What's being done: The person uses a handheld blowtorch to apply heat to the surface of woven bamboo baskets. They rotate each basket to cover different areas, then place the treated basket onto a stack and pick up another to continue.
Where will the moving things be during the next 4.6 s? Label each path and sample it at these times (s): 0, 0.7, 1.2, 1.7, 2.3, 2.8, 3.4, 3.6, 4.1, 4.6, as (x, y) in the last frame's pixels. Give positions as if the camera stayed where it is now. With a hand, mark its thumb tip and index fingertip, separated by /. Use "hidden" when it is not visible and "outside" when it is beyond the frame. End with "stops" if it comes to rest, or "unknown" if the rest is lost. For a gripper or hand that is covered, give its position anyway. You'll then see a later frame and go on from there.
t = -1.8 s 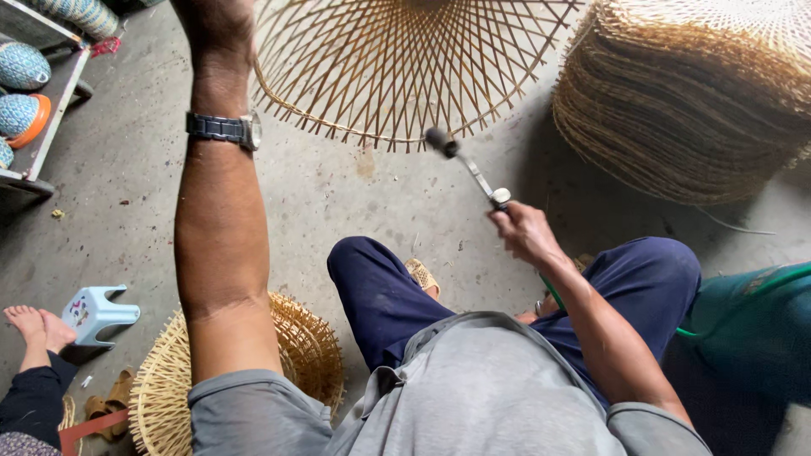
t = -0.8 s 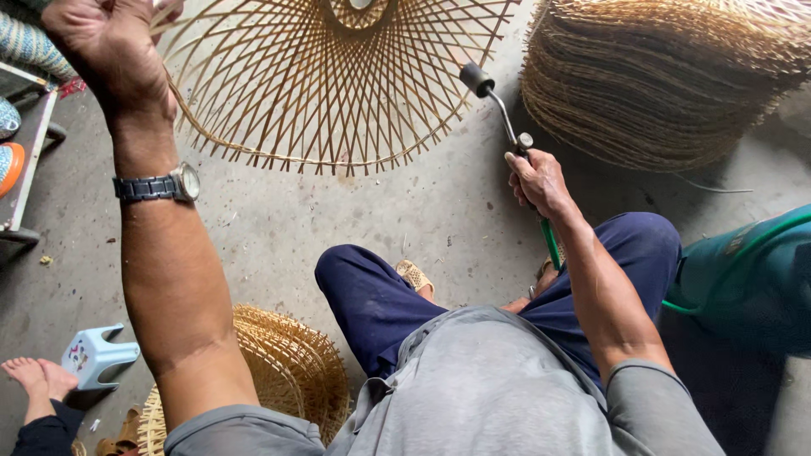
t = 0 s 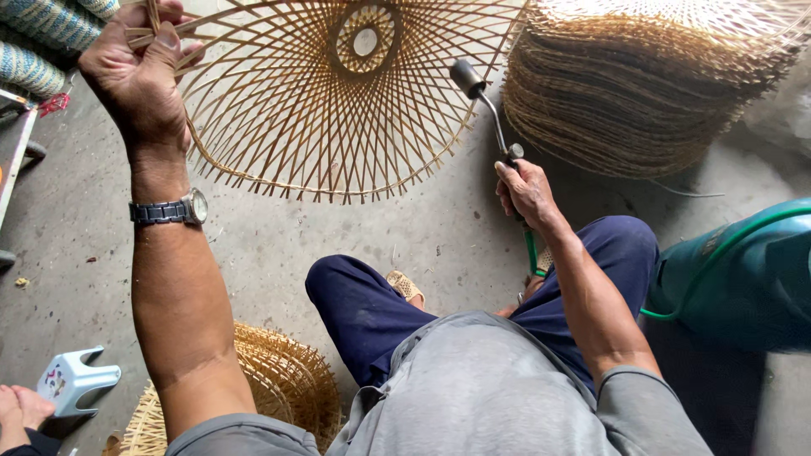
gas blowtorch with green hose: (499, 133) (484, 143) (436, 160) (433, 174) (513, 86) (490, 160) (472, 179) (467, 180) (545, 143) (577, 157)
woven bamboo basket: (364, 44) (370, 68) (371, 85) (372, 98) (375, 187) (419, 218) (417, 207) (416, 194) (462, 180) (423, 197)
left hand: (173, 22)/(170, 2) (201, 50)/(203, 32) (220, 56)/(221, 37) (245, 68)/(244, 47) (356, 126)/(370, 126) (383, 170)/(394, 154) (458, 227)/(427, 204) (458, 209)/(426, 192) (441, 144)/(450, 123) (399, 121)/(396, 111)
right hand: (501, 166)/(504, 184) (485, 180)/(486, 196) (458, 189)/(460, 197) (452, 209)/(451, 215) (503, 141)/(517, 139) (495, 208)/(502, 209) (474, 226)/(485, 228) (469, 223)/(479, 224) (527, 193)/(535, 198) (562, 203)/(558, 212)

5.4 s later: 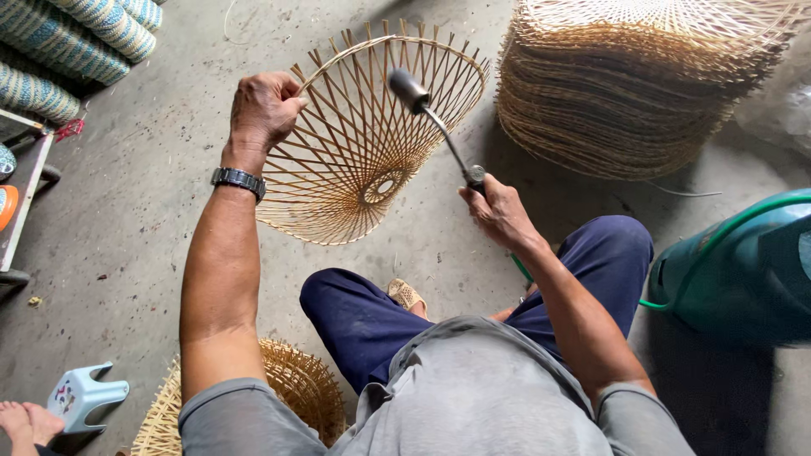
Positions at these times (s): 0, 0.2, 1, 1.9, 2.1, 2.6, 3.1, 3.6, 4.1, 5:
gas blowtorch with green hose: (455, 149) (436, 132) (470, 140) (520, 120) (521, 109) (527, 96) (521, 123) (522, 106) (520, 113) (496, 132)
woven bamboo basket: (370, 158) (370, 161) (358, 161) (333, 145) (329, 138) (318, 127) (313, 120) (293, 111) (273, 105) (271, 102)
left hand: (303, 99)/(300, 93) (305, 101)/(299, 91) (273, 108)/(267, 107) (135, 137)/(135, 134) (115, 149)/(113, 147) (78, 159)/(76, 159) (69, 168)/(71, 173) (47, 185)/(51, 190) (32, 204)/(45, 214) (41, 210)/(55, 219)
right hand: (462, 187)/(471, 194) (446, 178)/(459, 184) (482, 178)/(490, 189) (518, 162)/(524, 182) (523, 154)/(528, 174) (529, 144)/(534, 165) (526, 155)/(534, 176) (529, 149)/(536, 172) (527, 153)/(535, 173) (503, 162)/(514, 182)

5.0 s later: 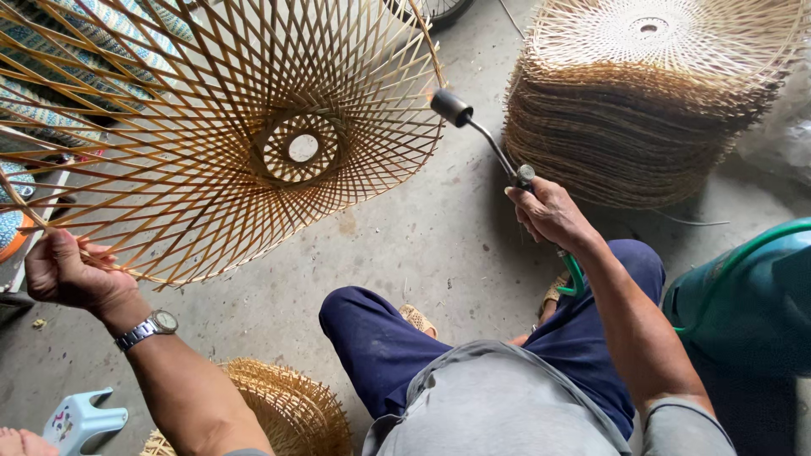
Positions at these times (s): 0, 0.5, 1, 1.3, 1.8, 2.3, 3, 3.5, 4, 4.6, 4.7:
gas blowtorch with green hose: (502, 156) (469, 133) (450, 125) (439, 136) (437, 133) (442, 146) (490, 143) (502, 148) (473, 179) (444, 193) (444, 191)
woven bamboo basket: (281, 127) (287, 131) (293, 129) (299, 134) (297, 138) (299, 138) (267, 140) (256, 135) (256, 121) (266, 100) (273, 93)
left hand: (57, 235)/(70, 243) (67, 229)/(75, 238) (84, 223)/(94, 233) (95, 221)/(101, 229) (95, 219)/(104, 230) (97, 220)/(104, 229) (58, 256)/(68, 263) (36, 262)/(52, 267) (25, 250)/(43, 255) (35, 166)/(51, 172) (47, 154)/(66, 158)
right hand: (509, 184)/(520, 203) (492, 168)/(503, 181) (474, 171)/(481, 181) (465, 178)/(475, 184) (457, 182)/(481, 183) (461, 186)/(482, 188) (502, 185)/(519, 201) (514, 189)/(533, 206) (489, 207)/(501, 216) (455, 223)/(463, 232) (454, 219)/(461, 230)

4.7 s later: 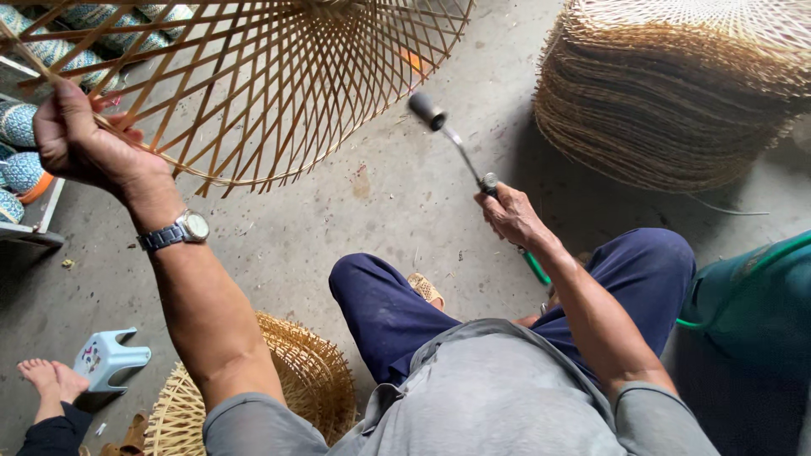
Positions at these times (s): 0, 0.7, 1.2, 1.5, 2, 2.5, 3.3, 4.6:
gas blowtorch with green hose: (470, 163) (476, 165) (484, 163) (459, 181) (457, 189) (446, 217) (494, 191) (571, 193)
woven bamboo basket: (298, 41) (331, 49) (358, 53) (365, 54) (375, 70) (402, 74) (429, 197) (498, 191)
left hand: (59, 89)/(80, 95) (110, 66)/(129, 76) (147, 69)/(164, 80) (176, 69)/(188, 76) (188, 70)/(200, 75) (242, 70)/(251, 74) (389, 140)/(389, 131) (434, 135)/(436, 136)
right hand: (477, 195)/(483, 206) (481, 198)/(488, 213) (495, 196)/(502, 211) (479, 215)/(480, 225) (463, 223)/(473, 237) (470, 244)/(477, 255) (509, 229)/(518, 245) (575, 237)/(575, 251)

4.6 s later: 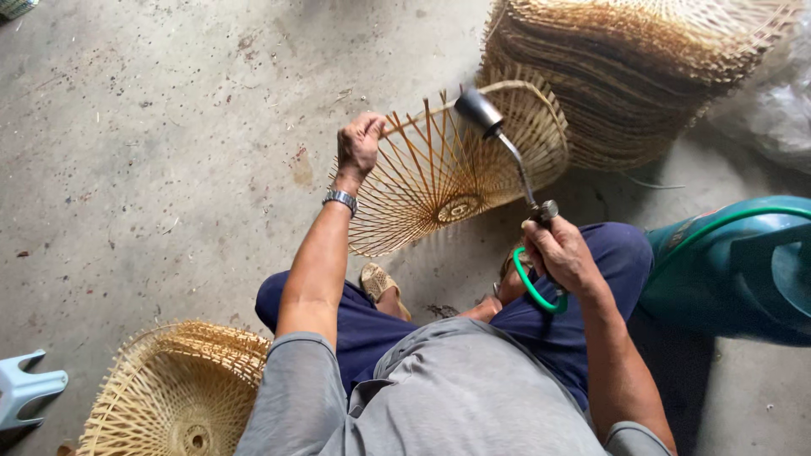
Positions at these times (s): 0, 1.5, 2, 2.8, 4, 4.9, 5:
gas blowtorch with green hose: (525, 177) (445, 185) (447, 180) (418, 190) (393, 197) (451, 162) (476, 140)
woven bamboo basket: (452, 177) (359, 135) (352, 138) (348, 129) hidden hidden (345, 143)
left hand: (382, 122)/(383, 122) (249, 42)/(245, 65) (228, 41)/(220, 63) (227, 47)/(225, 62) unknown
right hand: (531, 221)/(532, 234) (456, 217)/(462, 226) (462, 214)/(469, 224) (444, 220)/(449, 226) (421, 228)/(434, 239) (467, 193)/(471, 206) (478, 182)/(478, 190)

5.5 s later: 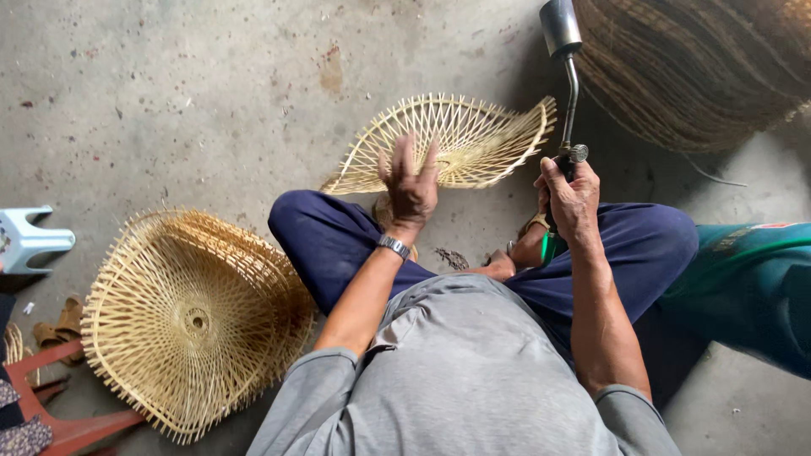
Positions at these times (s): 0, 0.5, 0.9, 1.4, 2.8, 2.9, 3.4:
gas blowtorch with green hose: (570, 115) (555, 121) (557, 112) (575, 117) (586, 106) (586, 110) (583, 86)
woven bamboo basket: (444, 149) (423, 153) (433, 147) (433, 147) (356, 78) (314, 74) (127, 209)
left hand: (435, 169)/(426, 140) (412, 215)/(372, 218) (426, 213)/(415, 215) (429, 221)/(419, 215) (348, 115)/(325, 100) (310, 120)/(284, 105) (168, 309)/(133, 309)
right hand: (546, 159)/(550, 170) (534, 162)/(538, 171) (535, 155)/(538, 163) (551, 158)/(553, 164) (560, 151)/(562, 156) (559, 150)/(561, 155) (560, 127)/(563, 140)

